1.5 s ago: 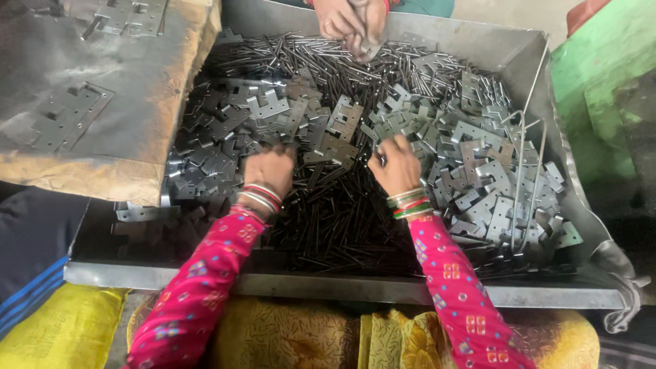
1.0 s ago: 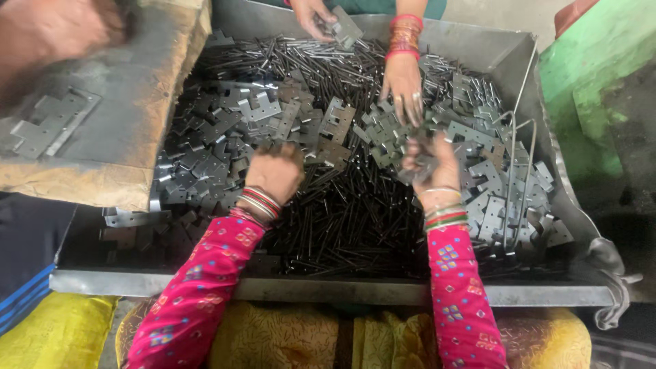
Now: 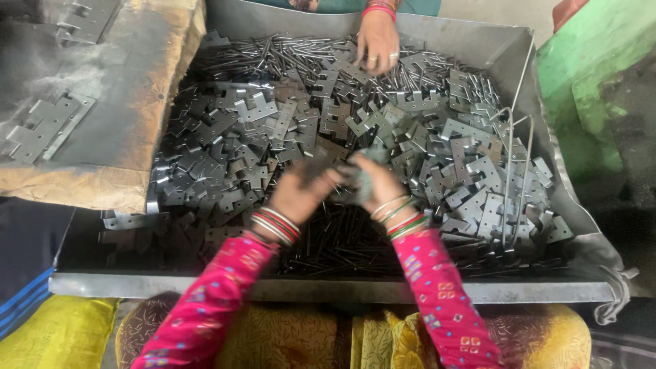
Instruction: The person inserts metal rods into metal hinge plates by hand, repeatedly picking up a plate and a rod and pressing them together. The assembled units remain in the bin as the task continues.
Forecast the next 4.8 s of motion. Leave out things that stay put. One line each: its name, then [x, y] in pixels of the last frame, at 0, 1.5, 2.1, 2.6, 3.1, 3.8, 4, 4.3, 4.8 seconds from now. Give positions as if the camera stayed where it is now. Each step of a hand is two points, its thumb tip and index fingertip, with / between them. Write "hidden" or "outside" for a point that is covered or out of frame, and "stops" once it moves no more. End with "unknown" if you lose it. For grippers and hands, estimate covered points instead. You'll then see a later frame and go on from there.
steel hinge plate: [316, 169] [79, 114] hidden hidden hidden hidden hidden hidden hidden
steel hinge plate: [364, 174] [101, 112] hidden hidden hidden hidden hidden hidden hidden
steel hinge plate: hidden [244, 145] [269, 141] [312, 183] [267, 142] [41, 136] [41, 136] hidden hidden
steel hinge plate: hidden [385, 142] [384, 139] [322, 175] [278, 137] [74, 133] [74, 133] hidden hidden
steel hinge plate: hidden hidden hidden hidden hidden hidden [228, 140] [270, 150] [256, 163]
steel hinge plate: hidden hidden hidden hidden hidden [395, 108] [423, 144] [327, 165] [322, 189]
left hand: [325, 175]/[319, 155] [251, 170]/[253, 167] [240, 146]/[243, 132] [317, 194]/[309, 169] [257, 162]/[260, 141] [233, 171]/[226, 157] [242, 174]/[239, 162] [258, 152]/[254, 144] [254, 159]/[251, 152]
right hand: [361, 158]/[352, 160] [369, 150]/[378, 162] [370, 153]/[377, 154] [331, 169]/[322, 172] [366, 169]/[373, 157] [407, 145]/[404, 127] [418, 142]/[411, 124] [332, 181]/[331, 175] [328, 203]/[328, 190]

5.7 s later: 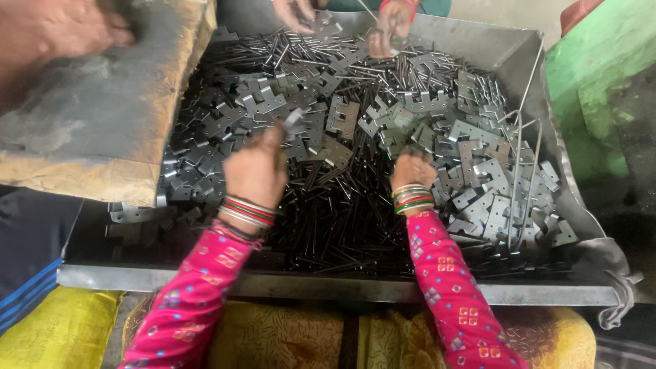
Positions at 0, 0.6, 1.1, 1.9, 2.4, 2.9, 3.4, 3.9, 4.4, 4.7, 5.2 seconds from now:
steel hinge plate: [287, 128] [56, 121] stops
steel hinge plate: [296, 123] [87, 112] stops
steel hinge plate: hidden hidden [240, 151] [272, 154] [246, 140] [302, 168] [193, 147] outside stops
steel hinge plate: hidden [409, 139] [436, 157] [307, 188] [405, 134] [319, 161] [203, 138] [44, 108] stops
steel hinge plate: hidden hidden hidden hidden hidden hidden hidden [241, 150] [264, 175] [241, 164] [313, 179]
steel hinge plate: hidden hidden hidden hidden hidden hidden [396, 160] [421, 137] [336, 183] [372, 161] [323, 168]
left hand: [275, 150]/[277, 122] [177, 111]/[151, 106] [251, 169]/[248, 169] [271, 148]/[263, 148] [241, 125]/[248, 131] [306, 179]/[302, 164] [44, 105]/[28, 89] [256, 160]/[244, 166] [249, 170]/[241, 165] [242, 141]/[242, 140] [317, 185]/[313, 174]
right hand: [400, 174]/[406, 158] [393, 140]/[395, 135] [454, 134]/[435, 132] [321, 193]/[307, 182] [391, 129]/[387, 135] [329, 163]/[329, 163] [385, 182]/[390, 169] [456, 119]/[430, 124] [334, 192]/[341, 185] [361, 154]/[353, 158] [335, 159]/[327, 170]

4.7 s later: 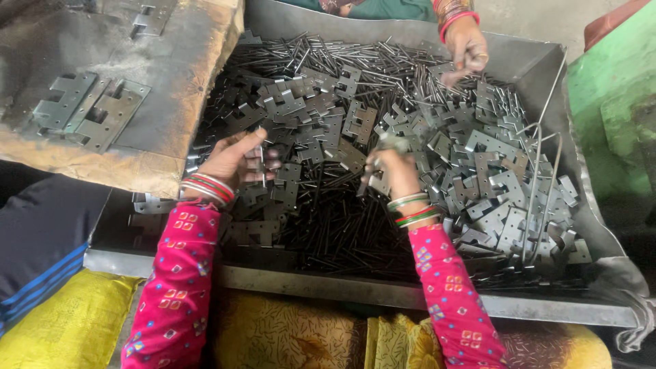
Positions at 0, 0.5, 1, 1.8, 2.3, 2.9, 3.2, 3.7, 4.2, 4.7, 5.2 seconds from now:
steel hinge plate: [260, 162] [328, 180] [278, 122] [71, 95] stops
steel hinge plate: [387, 164] [339, 170] [291, 113] [90, 102] stops
steel hinge plate: hidden hidden hidden hidden [277, 168] [261, 125] [340, 181] [224, 78] [116, 112] hidden hidden
steel hinge plate: hidden hidden [409, 162] [397, 145] [373, 182] [399, 155] [351, 175] [239, 70] [138, 107] hidden hidden
steel hinge plate: hidden hidden hidden hidden hidden hidden hidden hidden hidden [264, 143] [275, 168]
steel hinge plate: hidden hidden hidden hidden hidden hidden hidden [419, 153] [416, 149] [433, 156] [326, 184]
left hand: [262, 140]/[261, 140] [331, 186]/[328, 176] [267, 147]/[271, 125] [261, 134]/[249, 137] [294, 189]/[289, 185] [259, 121]/[266, 119] [342, 185]/[335, 163] [216, 100]/[214, 77] [241, 119]/[231, 110] [270, 157]/[271, 157] [281, 157]/[277, 153]
right hand: [376, 157]/[368, 161] [351, 161]/[342, 172] [393, 175]/[405, 163] [426, 141]/[428, 137] [372, 161]/[362, 164] [390, 143]/[383, 145] [360, 152]/[346, 163] [418, 177]/[417, 168] [405, 175]/[409, 166] [458, 130]/[438, 137] [336, 195]/[329, 182]

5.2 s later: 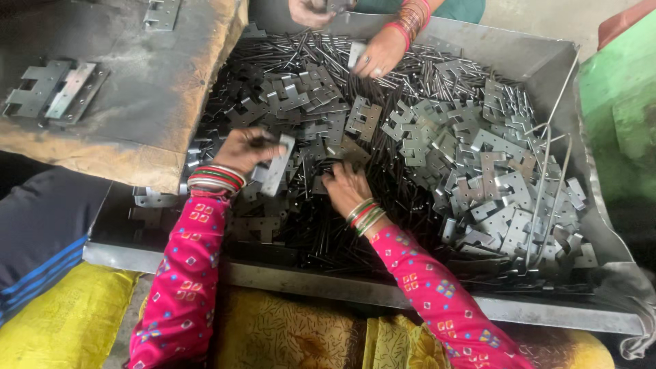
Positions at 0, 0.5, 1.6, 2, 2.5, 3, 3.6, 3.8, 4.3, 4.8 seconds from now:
steel hinge plate: [274, 164] [271, 121] [104, 106] [104, 106] hidden hidden hidden hidden hidden hidden
steel hinge plate: [326, 180] [408, 148] [131, 101] [131, 101] hidden hidden hidden hidden hidden hidden
steel hinge plate: hidden hidden hidden [290, 153] [294, 145] [301, 153] [335, 155] [318, 162] [145, 99] [103, 113]
steel hinge plate: hidden hidden [437, 130] [471, 111] [402, 152] [372, 183] [377, 165] [327, 150] [160, 91] [131, 102]
steel hinge plate: hidden hidden hidden hidden hidden hidden hidden hidden [471, 186] [427, 169]
left hand: [280, 153]/[276, 148] [268, 135]/[270, 117] [212, 116]/[195, 106] [299, 174]/[304, 161] [291, 142]/[292, 144] [296, 150]/[295, 151] [340, 168]/[335, 153] [317, 168]/[321, 157] [154, 107]/[134, 87] [290, 167]/[294, 156]
right hand: [336, 192]/[329, 179] [400, 130]/[392, 136] [426, 135]/[426, 133] [474, 126]/[473, 117] [388, 158]/[395, 152] [379, 191]/[385, 187] [374, 146]/[365, 147] [350, 156]/[343, 156] [449, 193]/[463, 189] [462, 162]/[463, 161]

